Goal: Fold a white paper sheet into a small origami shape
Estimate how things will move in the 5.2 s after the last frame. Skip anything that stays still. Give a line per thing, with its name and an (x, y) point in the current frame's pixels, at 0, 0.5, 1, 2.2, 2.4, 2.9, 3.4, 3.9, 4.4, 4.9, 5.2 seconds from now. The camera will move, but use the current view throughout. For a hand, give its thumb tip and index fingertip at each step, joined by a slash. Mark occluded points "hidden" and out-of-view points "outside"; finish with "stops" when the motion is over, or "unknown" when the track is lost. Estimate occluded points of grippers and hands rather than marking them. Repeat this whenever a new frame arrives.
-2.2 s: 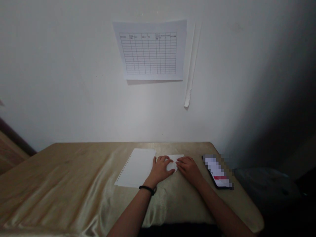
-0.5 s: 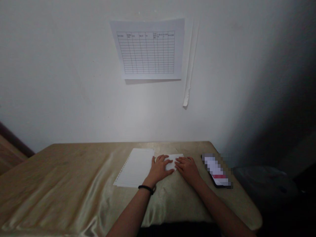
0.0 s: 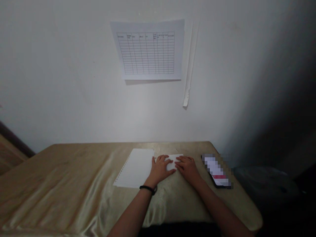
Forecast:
right hand: (177, 165)/(174, 164) (178, 163)/(174, 161) (178, 164)/(175, 161) (178, 163)/(175, 161) (178, 163)/(174, 161) (180, 164)/(177, 162) (179, 169)/(179, 172) (181, 164)/(182, 167) (185, 160)/(185, 164) stops

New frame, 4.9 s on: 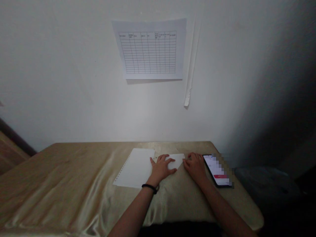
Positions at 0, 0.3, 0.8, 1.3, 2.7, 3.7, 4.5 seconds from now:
right hand: (185, 160)/(185, 163) (186, 159)/(186, 162) (188, 159)/(187, 158) (179, 171)/(177, 171) (186, 160)/(186, 161) (183, 164)/(181, 165) (177, 171)/(177, 171)

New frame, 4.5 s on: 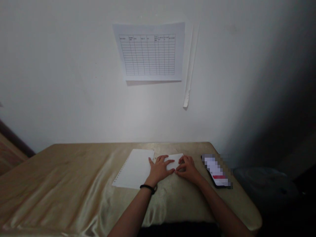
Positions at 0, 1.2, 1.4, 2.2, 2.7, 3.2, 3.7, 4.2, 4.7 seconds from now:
right hand: (176, 172)/(177, 172) (186, 159)/(185, 160) (186, 159)/(186, 159) (185, 159)/(184, 159) (180, 166)/(180, 167) (177, 172)/(177, 172) (178, 169)/(178, 170) (183, 162)/(183, 163) (186, 159)/(186, 159)

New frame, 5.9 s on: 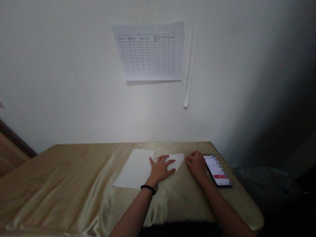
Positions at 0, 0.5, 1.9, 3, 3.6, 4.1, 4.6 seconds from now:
left hand: (175, 170)/(175, 161) (178, 172)/(175, 160) (171, 169)/(170, 165) (172, 165)/(172, 166) (173, 165)/(173, 163) stops
right hand: (187, 158)/(187, 158) (180, 167)/(177, 162) (179, 169)/(178, 167) (181, 167)/(178, 165) stops

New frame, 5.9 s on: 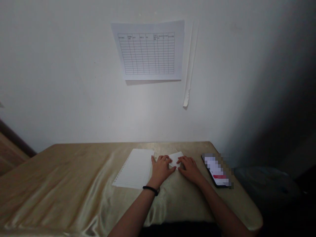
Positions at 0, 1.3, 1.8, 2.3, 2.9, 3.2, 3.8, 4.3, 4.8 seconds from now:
left hand: (175, 168)/(173, 163) (176, 168)/(174, 161) (176, 168)/(174, 161) (176, 168)/(174, 161) (175, 167)/(174, 161) (176, 167)/(174, 161) (174, 166)/(173, 160) (169, 164)/(171, 160) (162, 161)/(168, 159)

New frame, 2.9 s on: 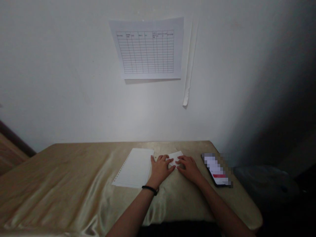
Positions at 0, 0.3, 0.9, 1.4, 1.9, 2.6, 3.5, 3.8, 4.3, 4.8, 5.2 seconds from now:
folded white origami paper: (173, 159) (173, 159) (172, 159) (172, 159) (171, 159) (173, 159) (174, 166) stops
left hand: (175, 166)/(174, 160) (175, 167)/(174, 160) (173, 165)/(173, 159) (168, 163)/(171, 159) (161, 160)/(167, 158) (167, 165)/(171, 162) (173, 171)/(173, 164) stops

